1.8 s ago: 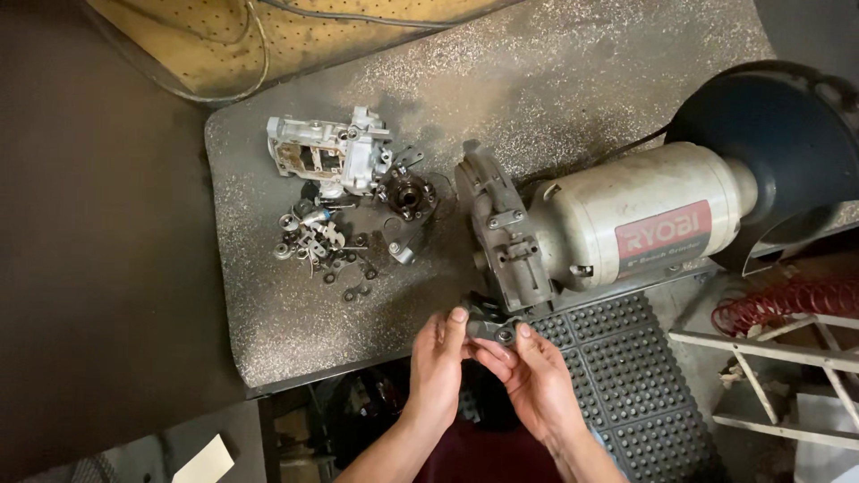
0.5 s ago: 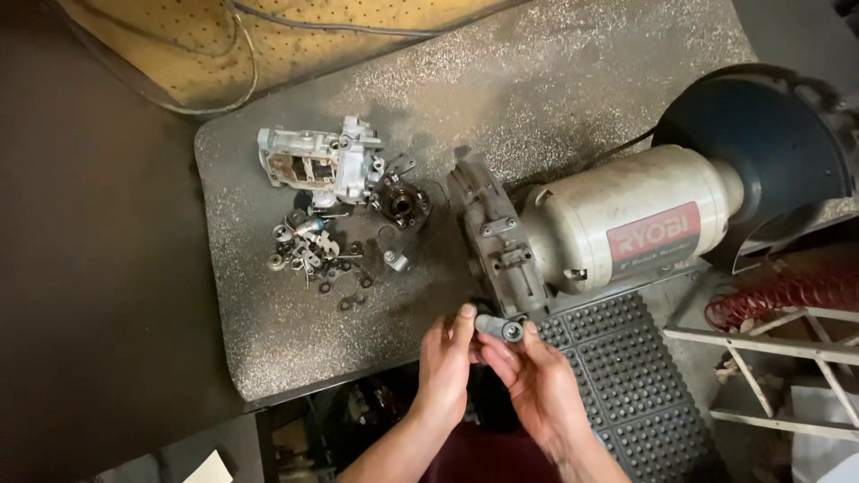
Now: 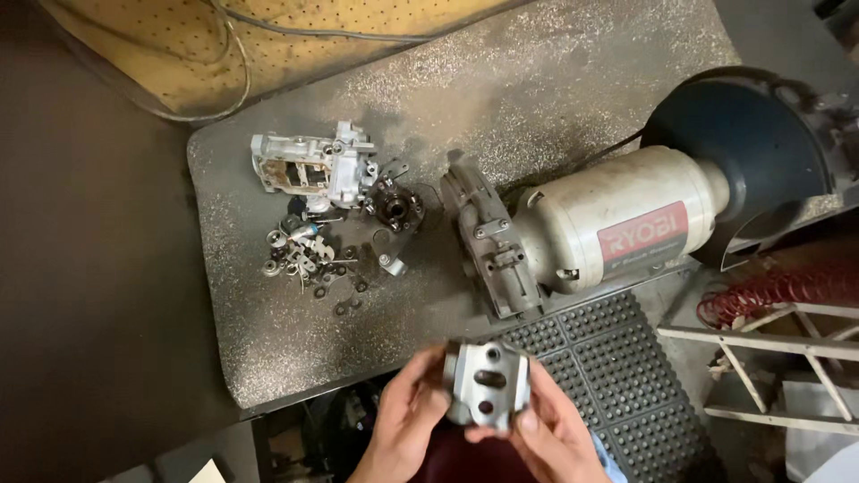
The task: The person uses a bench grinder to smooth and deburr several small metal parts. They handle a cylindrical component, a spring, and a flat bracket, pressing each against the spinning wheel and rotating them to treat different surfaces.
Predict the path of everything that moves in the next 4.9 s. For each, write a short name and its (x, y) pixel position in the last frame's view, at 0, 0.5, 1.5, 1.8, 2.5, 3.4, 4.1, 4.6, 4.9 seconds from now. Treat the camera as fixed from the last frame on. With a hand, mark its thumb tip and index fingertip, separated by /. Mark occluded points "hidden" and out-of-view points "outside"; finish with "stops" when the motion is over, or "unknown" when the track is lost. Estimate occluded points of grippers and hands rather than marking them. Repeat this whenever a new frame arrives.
gray cast metal block with holes: (487, 384) (490, 370) (478, 353) (466, 344) (508, 375) (497, 347) (511, 350) (518, 352) (521, 353)
left hand: (441, 394)/(460, 347) (456, 384)/(460, 338) (445, 358)/(468, 355) (435, 348)/(461, 342) (483, 389)/(491, 359) (486, 341)/(495, 333) (502, 343)/(515, 345) (509, 347)/(521, 348) (512, 348)/(525, 346)
right hand: (521, 418)/(499, 353) (523, 389)/(501, 350) (507, 357)/(490, 357) (496, 341)/(483, 345) (499, 388)/(499, 352) (499, 344)/(499, 355) (514, 343)/(536, 374) (521, 347)/(531, 373) (525, 350)/(526, 368)

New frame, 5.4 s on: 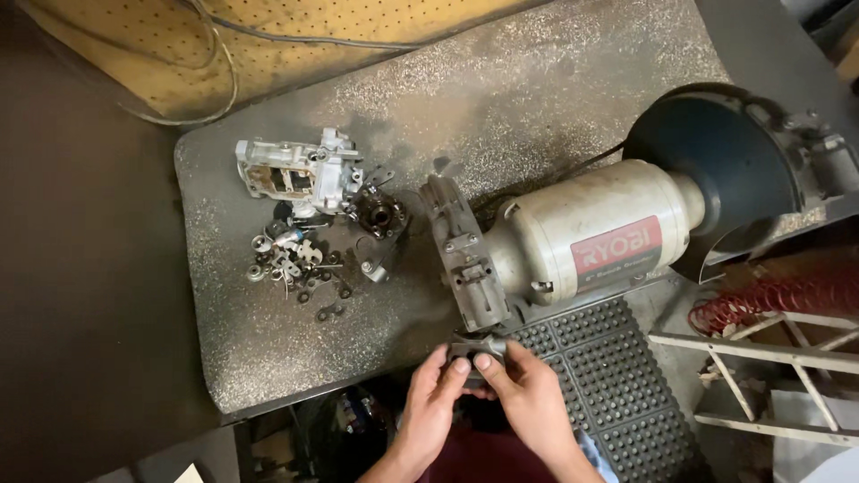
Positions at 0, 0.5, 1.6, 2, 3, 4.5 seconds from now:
left hand: (465, 359)/(478, 346) (453, 353)/(465, 345) (456, 356)/(468, 345) (475, 356)/(486, 353) (468, 350)/(480, 349) (455, 354)/(460, 361)
right hand: (479, 359)/(479, 366) (469, 351)/(481, 375) (469, 353)/(492, 381) (491, 353)/(503, 378) (482, 349)/(484, 373) (471, 355)/(472, 377)

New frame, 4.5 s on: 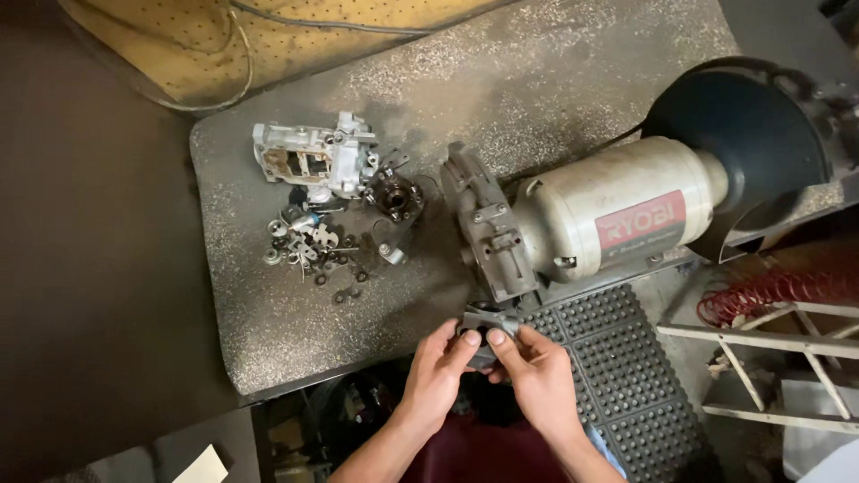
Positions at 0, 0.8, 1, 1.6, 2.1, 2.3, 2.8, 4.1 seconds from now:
gray cast metal block with holes: (489, 333) (492, 331) (491, 337) (504, 422) (523, 395) (527, 377) (508, 361) (515, 335)
left hand: (476, 332)/(481, 340) (485, 328)/(494, 330) (482, 342)/(489, 339) (471, 432)/(499, 375) (500, 422)/(507, 354) (473, 404)/(475, 343) (483, 366)/(492, 347) (494, 330)/(498, 317)
right hand: (492, 333)/(493, 355) (499, 330)/(491, 340) (499, 347)/(495, 357) (505, 420)/(510, 366) (553, 431)/(506, 346) (533, 424)/(537, 330) (500, 380)/(505, 360) (504, 342)/(506, 334)

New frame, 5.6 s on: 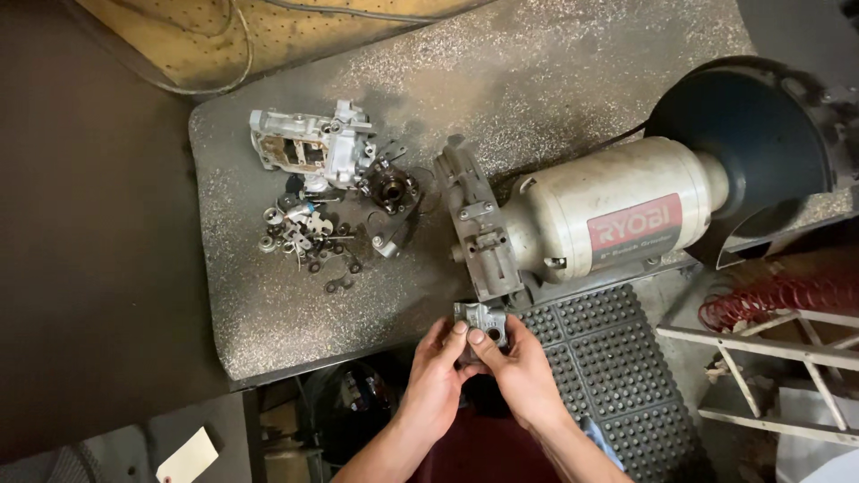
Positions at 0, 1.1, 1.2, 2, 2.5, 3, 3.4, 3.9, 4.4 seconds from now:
gray cast metal block with holes: (479, 329) (483, 333) (482, 332) (503, 339) (506, 335) (506, 333) (494, 331) (470, 323) (505, 333)
left hand: (462, 325)/(468, 320) (463, 332)/(469, 316) (464, 331)/(468, 315) (484, 337)/(493, 323) (488, 332)/(494, 319) (487, 329)/(494, 318) (476, 327)/(484, 313) (452, 320)/(459, 308) (487, 325)/(494, 313)
right hand: (472, 332)/(473, 323) (474, 339)/(477, 331) (476, 338)/(477, 327) (494, 349)/(495, 339) (498, 344)/(500, 332) (497, 342)/(501, 335) (484, 337)/(487, 327) (461, 330)/(464, 320) (495, 339)/(495, 325)

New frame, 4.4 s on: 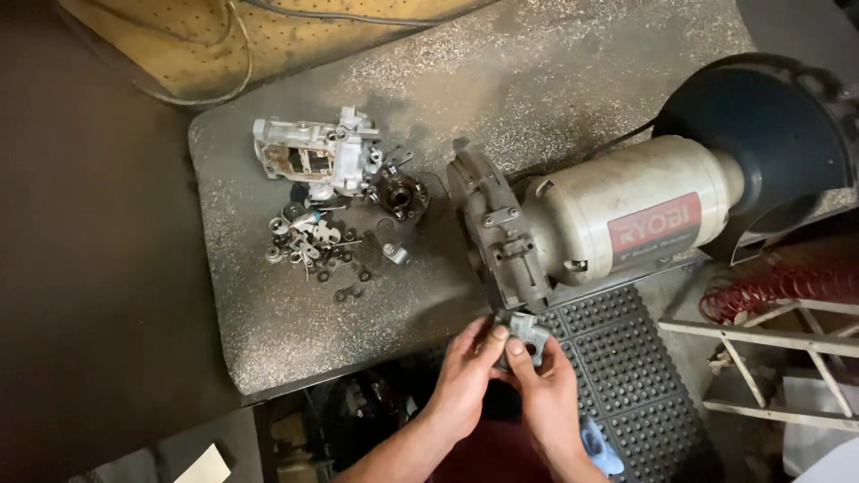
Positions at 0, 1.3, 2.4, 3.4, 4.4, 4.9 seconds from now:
gray cast metal block with holes: (522, 338) (566, 414) (516, 340) (524, 380) (543, 390) (547, 384)
left hand: (504, 330)/(510, 318) (542, 436)/(568, 379) (502, 335)/(506, 326) (515, 456)/(518, 399) (528, 391)/(519, 341) (530, 395)/(514, 336)
right hand: (513, 344)/(511, 330) (546, 439)/(568, 382) (502, 348)/(520, 342) (535, 409)/(539, 336) (554, 414)/(537, 337) (562, 404)/(542, 332)

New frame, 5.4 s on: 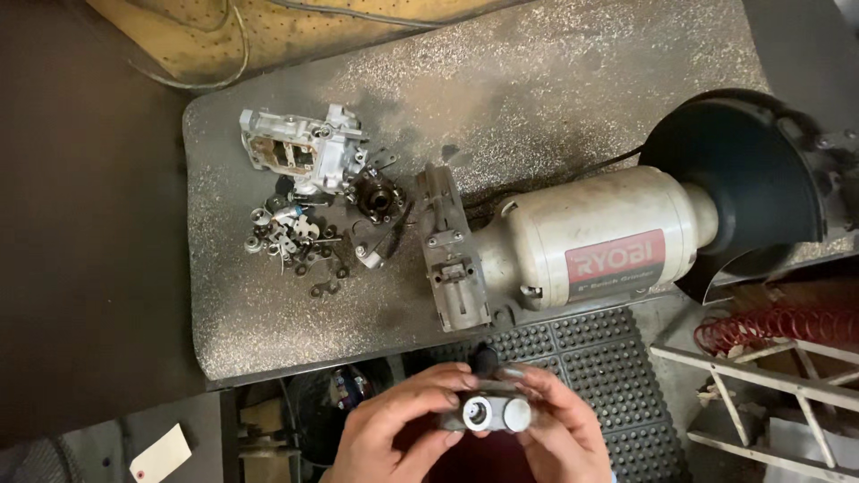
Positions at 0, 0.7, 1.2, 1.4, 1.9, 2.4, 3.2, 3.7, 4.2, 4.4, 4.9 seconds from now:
gray cast metal block with holes: (489, 407) (469, 373) (462, 379) (456, 384) (419, 386) (292, 369) outside outside outside outside hidden
left hand: (459, 429)/(455, 401) (452, 374)/(461, 353) (455, 358)/(466, 355) (442, 349)/(463, 373) (416, 404)/(427, 368) (311, 376)/(321, 355) outside outside outside outside (268, 383)/(273, 362)
right hand: (526, 416)/(513, 372) (487, 377)/(491, 359) (500, 362)/(488, 348) (478, 414)/(478, 363) (462, 384)/(451, 402) (352, 375)/(347, 371) outside outside outside outside (315, 368)/(316, 345)

